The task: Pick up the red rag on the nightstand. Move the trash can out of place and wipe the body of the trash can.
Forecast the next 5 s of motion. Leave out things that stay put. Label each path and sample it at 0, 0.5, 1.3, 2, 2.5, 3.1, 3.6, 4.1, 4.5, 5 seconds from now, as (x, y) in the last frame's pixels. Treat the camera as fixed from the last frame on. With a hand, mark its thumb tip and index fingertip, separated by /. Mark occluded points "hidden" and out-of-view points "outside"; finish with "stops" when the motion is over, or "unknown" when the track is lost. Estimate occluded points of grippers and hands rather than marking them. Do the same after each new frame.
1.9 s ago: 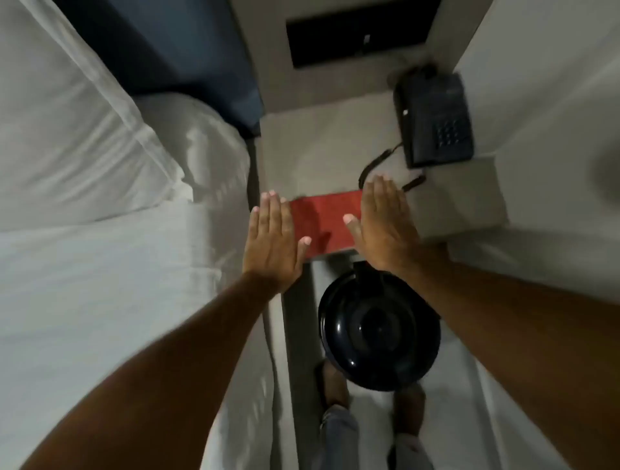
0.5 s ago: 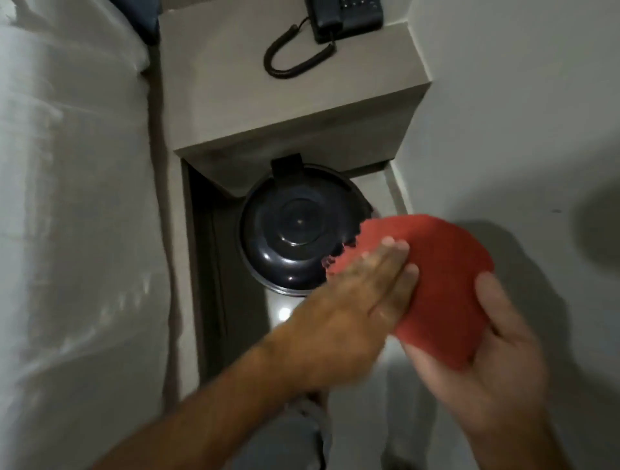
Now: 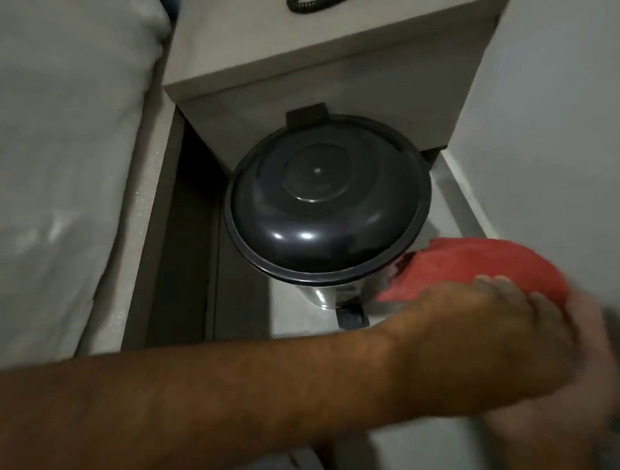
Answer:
red rag: (538, 269) (490, 325) (519, 277) (466, 242) (439, 163) (460, 186) (505, 237) (394, 287) (467, 254) (499, 249)
black pedal trash can: (326, 208) (326, 208) (363, 245) (362, 246) (382, 249) (392, 253) (395, 244) (319, 237) (336, 212) (354, 212)

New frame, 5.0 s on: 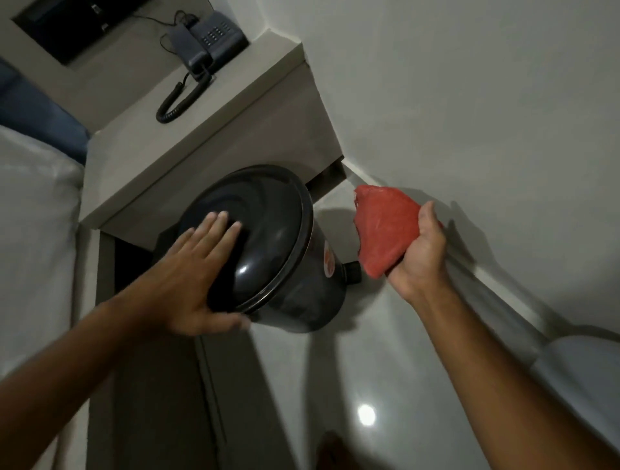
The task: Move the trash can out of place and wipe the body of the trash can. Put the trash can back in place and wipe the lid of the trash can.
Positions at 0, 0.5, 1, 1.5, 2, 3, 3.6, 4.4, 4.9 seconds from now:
red rag: (385, 227) (385, 231) (370, 212) (277, 168) (252, 197) (357, 258) (391, 248) (396, 253) (399, 259)
black pedal trash can: (266, 250) (269, 231) (284, 245) (277, 238) (258, 246) (247, 248) (267, 229) (277, 221) (254, 233)
left hand: (250, 319)/(236, 220) (290, 272)/(240, 211) (233, 268)/(204, 240) (238, 255)/(201, 196) (232, 236)/(191, 212) (224, 234)/(197, 226) (334, 230)/(304, 179) (264, 292)/(248, 222) (308, 247)/(301, 179)
right hand: (426, 203)/(387, 201) (425, 204)/(388, 203) (385, 183)/(358, 182) (241, 160)/(244, 137) (223, 216)/(236, 185) (346, 253)/(366, 231) (420, 223)/(390, 217) (431, 233)/(396, 233) (438, 237)/(391, 234)

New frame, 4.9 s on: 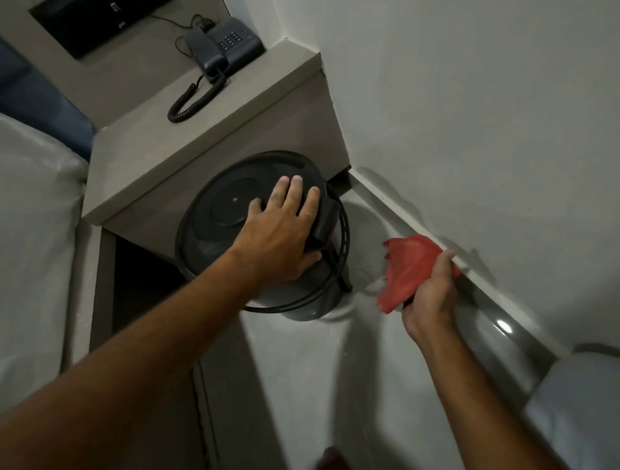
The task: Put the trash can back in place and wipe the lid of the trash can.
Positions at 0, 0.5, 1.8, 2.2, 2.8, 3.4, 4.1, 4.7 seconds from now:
red rag: (411, 269) (396, 270) (354, 283) (377, 272) (417, 217) (401, 239) (389, 266) (355, 260)
black pedal trash can: (266, 235) (286, 243) (272, 234) (269, 235) (296, 241) (272, 258) (295, 236) (287, 231)
left hand: (320, 252)/(317, 184) (292, 193)/(278, 148) (268, 173)/(250, 157) (268, 175)/(248, 159) (362, 185)/(341, 151) (268, 245)/(271, 186) (282, 175)/(232, 186) (279, 174)/(240, 176)
right hand: (451, 249)/(404, 243) (417, 246)/(397, 236) (291, 299)/(339, 264) (336, 299)/(366, 249) (428, 200)/(417, 185) (418, 205)/(400, 201) (405, 239)/(387, 227) (363, 231)/(356, 215)

